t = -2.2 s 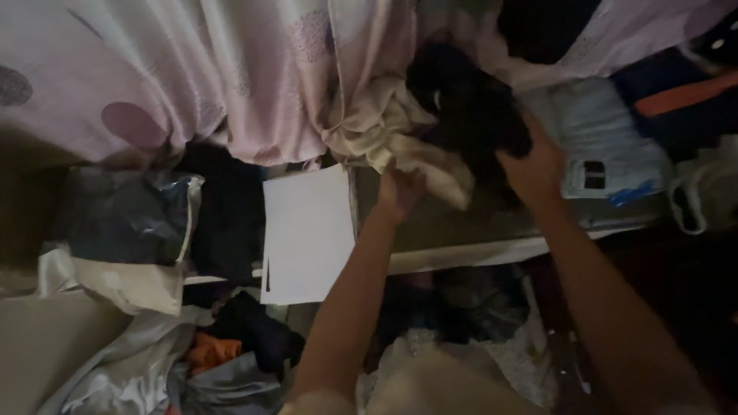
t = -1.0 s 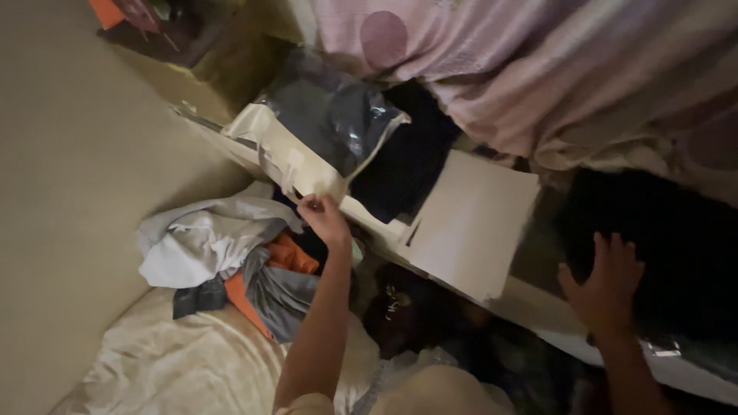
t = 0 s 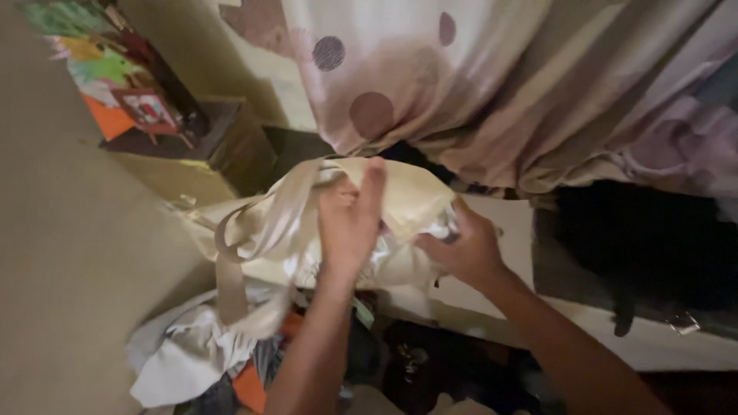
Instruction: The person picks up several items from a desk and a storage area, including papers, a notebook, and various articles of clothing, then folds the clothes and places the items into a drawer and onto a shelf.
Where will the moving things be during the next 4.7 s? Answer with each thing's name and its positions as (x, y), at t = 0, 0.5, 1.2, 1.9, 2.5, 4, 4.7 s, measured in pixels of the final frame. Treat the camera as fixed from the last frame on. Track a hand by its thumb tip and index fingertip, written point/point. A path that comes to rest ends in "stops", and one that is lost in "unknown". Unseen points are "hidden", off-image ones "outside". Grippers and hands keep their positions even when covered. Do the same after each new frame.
cream tote bag: (340, 225) (510, 216) outside outside outside outside hidden
left hand: (378, 161)/(391, 186) (428, 261)/(438, 236) (701, 331)/(692, 292) outside outside outside (545, 311)/(538, 289)
right hand: (414, 240)/(435, 187) (580, 235)/(575, 225) outside outside outside outside (731, 323)/(657, 304)

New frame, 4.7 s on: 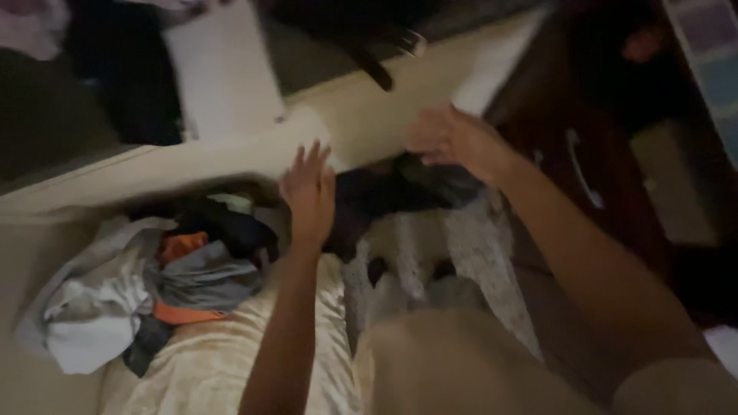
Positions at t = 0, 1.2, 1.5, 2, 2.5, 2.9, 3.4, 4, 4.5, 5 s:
small black garment: (125, 71) (108, 85) (123, 85) (29, 126) outside outside outside (34, 174) (12, 169) hidden
folded blue cloth: hidden hidden hidden (135, 112) (124, 141) (146, 137) (225, 132) (214, 119) stops
black eyeglasses: hidden hidden hidden hidden hidden (100, 226) (65, 244) (80, 170) (128, 115) (255, 101)
stack of white paper: (225, 71) (219, 84) (178, 80) (93, 101) stops
left hand: (332, 170)/(329, 151) (213, 124)/(170, 112) (183, 129)/(149, 106) (40, 160)/(45, 164) outside outside outside (44, 167)/(77, 181) (87, 167)/(91, 172) (218, 82)/(244, 67)
right hand: (450, 102)/(420, 110) (323, 124)/(324, 127) (306, 133)/(314, 138) (302, 139)/(310, 136) (151, 135)/(149, 107) (150, 123)/(158, 107) (249, 129)/(258, 110) (59, 163)/(73, 162) (142, 97)/(160, 121) (276, 112)/(272, 95)

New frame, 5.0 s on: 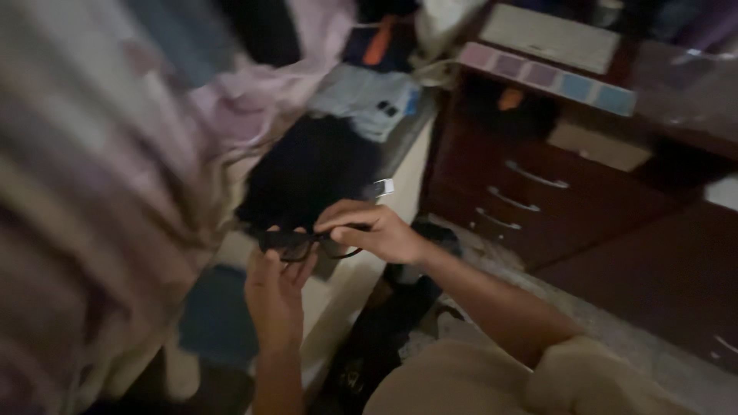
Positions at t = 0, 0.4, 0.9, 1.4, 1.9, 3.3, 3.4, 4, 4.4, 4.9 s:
small black garment: hidden hidden hidden hidden (223, 336) outside outside (90, 370) (93, 356) (292, 203)
black eyeglasses: (309, 243) (473, 167) (641, 175) hidden hidden hidden hidden hidden hidden hidden
left hand: (273, 250)/(277, 231) (453, 169)/(445, 163) (582, 163)/(570, 161) (574, 186)/(568, 187) (531, 191)/(531, 189) outside outside outside (108, 325)/outside (60, 193)/outside
right hand: (337, 235)/(322, 229) (502, 173)/(487, 171) (643, 182)/(645, 169) (630, 165)/(634, 163) (638, 144)/(641, 145) outside/(92, 400) (107, 391)/(69, 386) outside (175, 301)/(66, 285) (174, 75)/(126, 61)

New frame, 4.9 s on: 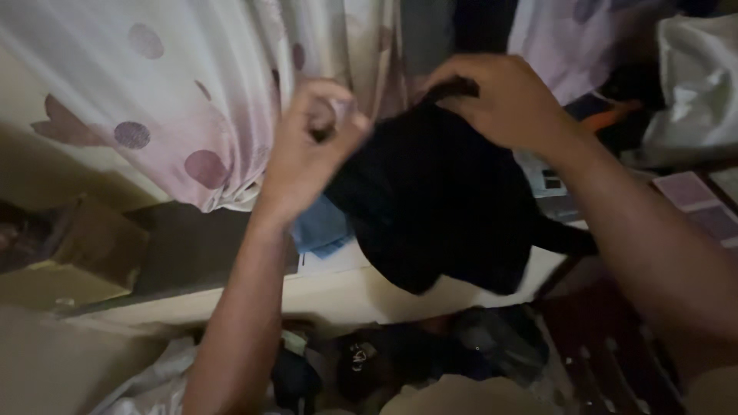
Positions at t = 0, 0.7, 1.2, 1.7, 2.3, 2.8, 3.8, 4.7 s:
small black garment: (438, 196) (437, 133) (469, 177) (473, 164) (459, 153) (458, 344) (437, 291) (310, 245)
left hand: (362, 127)/(343, 101) (297, 37)/(312, 13) (317, 98)/(330, 93) (427, 58)/(434, 34) (424, 63)/outside (413, 285)/(416, 265) (392, 278)/(411, 277) (297, 256)/(281, 248)
right hand: (438, 102)/(424, 87) (591, 90)/(582, 42) (644, 48)/(619, 44) (561, 31)/(543, 2) (530, 126)/(512, 122) (510, 214)/(494, 209) (447, 271)/(469, 258) (322, 241)/(335, 233)

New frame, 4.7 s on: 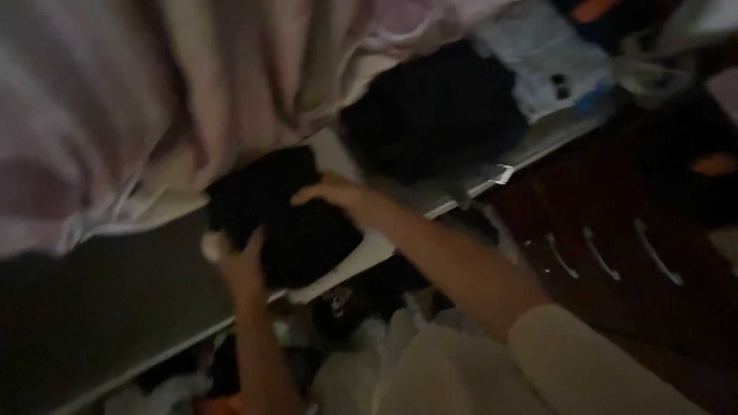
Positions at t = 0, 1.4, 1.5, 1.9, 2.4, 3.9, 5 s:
small black garment: (283, 213) (628, 44) stops
dark olive jacket: (463, 231) (463, 231) (463, 231) (463, 231) (463, 231) (463, 268) (623, 213)
left hand: (263, 227)/(232, 214) (567, 133)/(555, 102) (569, 146)/(563, 109) (494, 195)/(496, 172) (418, 326)/(407, 315) (526, 306)/(528, 287) outside
right hand: (297, 204)/(305, 182) (614, 70)/(613, 54) (584, 101)/(563, 92) (553, 163)/(497, 164) (512, 270)/(498, 271) (520, 297)/(517, 275) outside

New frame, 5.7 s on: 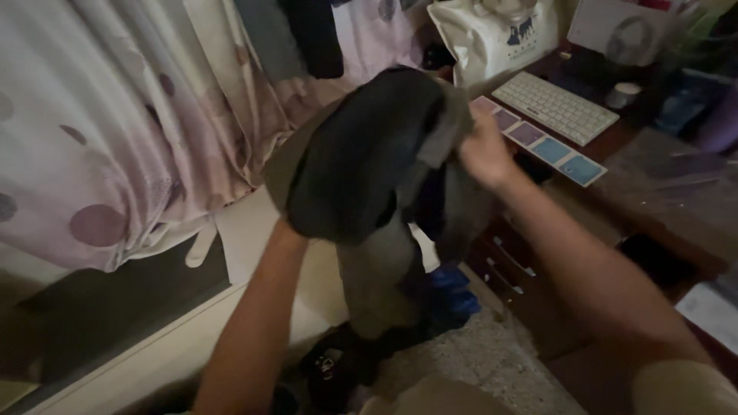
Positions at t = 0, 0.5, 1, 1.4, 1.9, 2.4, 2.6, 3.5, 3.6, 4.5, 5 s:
dark olive jacket: (375, 179) (408, 181) (419, 193) (392, 206) (363, 209) (350, 206) (328, 201) (384, 327) (389, 336) (364, 345) (260, 320)
left hand: (333, 171)/(333, 155) (353, 214)/(359, 201) (319, 183)/(321, 162) (273, 177)/(250, 152) (294, 170)/(253, 126) (301, 151)/(286, 122) (293, 156)/(286, 129) (324, 310)/(324, 303) (318, 310)/(318, 303) (348, 326)/(370, 318) (236, 350)/(251, 346)
right hand: (440, 129)/(431, 103) (438, 56)/(414, 29) unknown

